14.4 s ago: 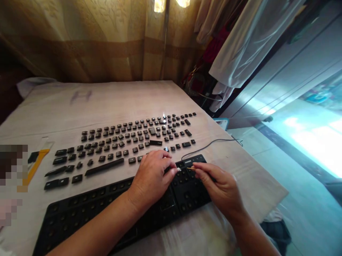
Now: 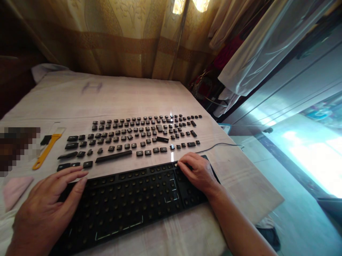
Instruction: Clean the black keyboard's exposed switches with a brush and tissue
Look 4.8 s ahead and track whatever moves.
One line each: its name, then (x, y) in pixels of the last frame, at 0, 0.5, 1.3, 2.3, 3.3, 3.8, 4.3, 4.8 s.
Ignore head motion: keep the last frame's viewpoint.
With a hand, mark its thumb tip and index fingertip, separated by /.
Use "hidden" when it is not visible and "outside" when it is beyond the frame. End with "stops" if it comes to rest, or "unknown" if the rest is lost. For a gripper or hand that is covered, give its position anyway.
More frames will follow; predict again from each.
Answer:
thin wooden stick with white tissue tip: (177, 164) (177, 164) (177, 164) (172, 165) stops
right hand: (180, 161)/(180, 167) (180, 161)/(180, 166) (180, 161)/(182, 167) (177, 162)/(176, 166) (174, 166)/(173, 170) (172, 164)/(174, 169) (171, 163)/(175, 170) (171, 163)/(175, 171)

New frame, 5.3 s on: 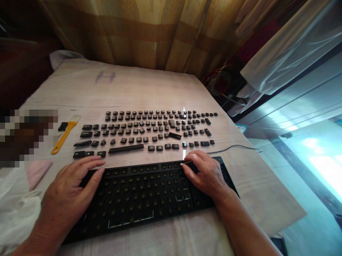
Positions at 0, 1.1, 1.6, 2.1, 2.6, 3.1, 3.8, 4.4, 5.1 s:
left hand: (101, 171)/(102, 163) (101, 172)/(102, 163) (101, 172)/(102, 163) (102, 172)/(103, 163) (103, 171)/(104, 163) (103, 171)/(104, 163) (102, 171)/(104, 163) (102, 170)/(104, 164) (119, 181)/(122, 173)
right hand: (186, 162)/(185, 162) (188, 161)/(188, 166) (188, 160)/(188, 165) (190, 160)/(189, 165) (183, 164)/(183, 169) (181, 165)/(181, 168) (180, 164)/(182, 169) (180, 165)/(180, 165) (181, 164)/(178, 165)

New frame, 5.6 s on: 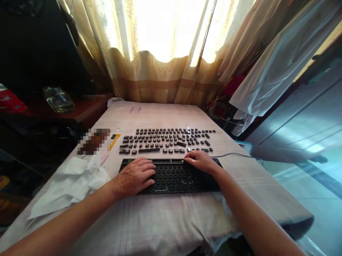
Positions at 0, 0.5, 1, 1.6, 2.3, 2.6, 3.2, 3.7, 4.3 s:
left hand: (153, 178)/(155, 173) (178, 191)/(180, 179) (171, 198)/(176, 168) (169, 190)/(180, 181) (159, 192)/(166, 178) stops

